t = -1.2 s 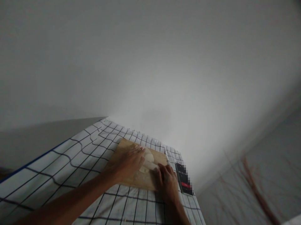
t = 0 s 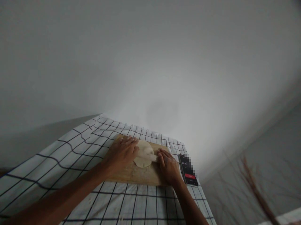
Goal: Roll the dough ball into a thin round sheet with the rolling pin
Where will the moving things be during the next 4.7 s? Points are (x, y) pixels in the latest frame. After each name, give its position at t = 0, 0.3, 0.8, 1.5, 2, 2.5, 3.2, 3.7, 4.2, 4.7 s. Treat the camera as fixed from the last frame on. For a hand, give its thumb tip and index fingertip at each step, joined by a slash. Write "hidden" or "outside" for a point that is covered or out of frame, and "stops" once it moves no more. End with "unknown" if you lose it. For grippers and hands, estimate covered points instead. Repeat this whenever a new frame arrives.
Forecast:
wooden rolling pin: (146, 156) (146, 160) (146, 153) (147, 155) (145, 163) (143, 166) (144, 151) (147, 156) (146, 164) (147, 154)
left hand: (134, 150)/(138, 148) (135, 152)/(140, 148) (134, 148)/(138, 142) (137, 151)/(141, 145) (137, 153)/(140, 149) (134, 156)/(138, 154) (130, 153)/(135, 149) unknown
right hand: (160, 156)/(157, 152) (156, 168)/(156, 158) (160, 146)/(160, 140) (162, 154)/(159, 153) (157, 175)/(157, 166) (154, 172)/(158, 174) (161, 142)/(159, 144) (163, 159)/(160, 155) (160, 175)/(158, 164) (161, 146)/(159, 146)

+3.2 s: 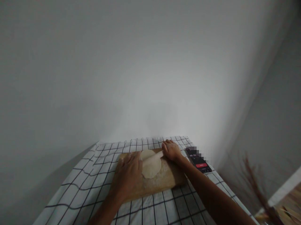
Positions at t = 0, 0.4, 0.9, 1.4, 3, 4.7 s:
wooden rolling pin: (150, 160) (154, 164) (156, 171) (155, 161) stops
right hand: (163, 145)/(163, 148) (170, 160)/(166, 157) (172, 176)/(168, 167) (165, 148)/(164, 149) (165, 151)/(164, 153) (166, 150)/(165, 151)

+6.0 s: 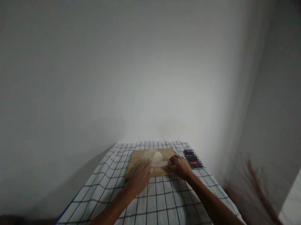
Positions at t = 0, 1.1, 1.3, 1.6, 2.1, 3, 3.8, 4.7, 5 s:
wooden rolling pin: (159, 164) (154, 155) (154, 156) (155, 157) (155, 160) (155, 160) (156, 159) (154, 153) (154, 154)
left hand: (151, 170)/(153, 163) (149, 150)/(151, 146) (148, 152)/(151, 147) (148, 154)/(151, 148) (148, 159)/(151, 152) (148, 160)/(151, 154) (149, 156)/(150, 151) (147, 155)/(148, 151) (147, 155)/(147, 149)
right hand: (168, 166)/(170, 163) (161, 152)/(162, 154) (161, 154)/(162, 153) (162, 157)/(162, 153) (164, 161)/(163, 156) (163, 154)/(162, 154) (164, 153)/(162, 152) (158, 147)/(158, 148) unknown

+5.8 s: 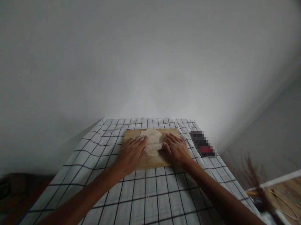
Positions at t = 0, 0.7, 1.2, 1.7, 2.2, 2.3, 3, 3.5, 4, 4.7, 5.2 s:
wooden rolling pin: (154, 147) (154, 142) (167, 118) (157, 124) (172, 121) (178, 121) (177, 124) (177, 123) (177, 124) (177, 123) (182, 120)
flat round dough sheet: (152, 142) (152, 142) (152, 142) (153, 144) (155, 145) (154, 146) (140, 143) (146, 151) (146, 141) (152, 140) (153, 140)
left hand: (147, 149)/(149, 139) (142, 133)/(146, 131) (135, 129)/(137, 126) (146, 136)/(151, 130) (149, 140)/(156, 137) (148, 140)/(154, 138) (140, 132)/(138, 134) (146, 140)/(148, 138) (141, 135)/(143, 133) (146, 134)/(148, 126) (146, 143)/(148, 138)
right hand: (165, 145)/(163, 138) (163, 146)/(165, 139) (170, 133)/(171, 134) (160, 135)/(160, 138) (170, 127)/(163, 135) (175, 124)/(168, 132) (174, 126)/(171, 134) (174, 126)/(171, 133) (172, 128)/(170, 132) (164, 135)/(169, 137) (173, 127)/(171, 134)

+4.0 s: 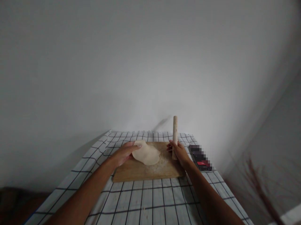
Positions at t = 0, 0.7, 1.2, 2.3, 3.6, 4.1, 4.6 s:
wooden rolling pin: (175, 137) (175, 136) (179, 134) (158, 144) (159, 158) stops
left hand: (142, 146)/(144, 145) (147, 145)/(148, 138) (146, 154)/(148, 150) (142, 140)/(145, 136) (148, 161)/(153, 153) (151, 149)/(153, 142) (151, 156)/(154, 149)
right hand: (170, 140)/(169, 145) (163, 147)/(168, 150) (171, 140)/(170, 146) (166, 154)/(172, 156) (170, 152)/(168, 151) (172, 152)/(169, 150) (170, 153)/(168, 153)

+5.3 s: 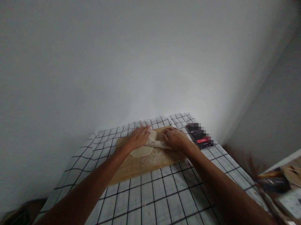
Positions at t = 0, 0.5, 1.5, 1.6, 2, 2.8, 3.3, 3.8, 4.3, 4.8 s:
wooden rolling pin: (157, 144) (155, 148) (158, 145) (158, 146) (157, 149) (156, 142) (155, 141) (156, 140) (157, 150) (150, 137)
left hand: (148, 132)/(150, 128) (147, 153)/(149, 142) (148, 142)/(149, 134) (148, 144)/(150, 137) (147, 153)/(149, 143) (142, 143)/(145, 141) (143, 146)/(147, 138) (144, 141)/(146, 136) (148, 154)/(148, 141) (137, 145)/(139, 143)

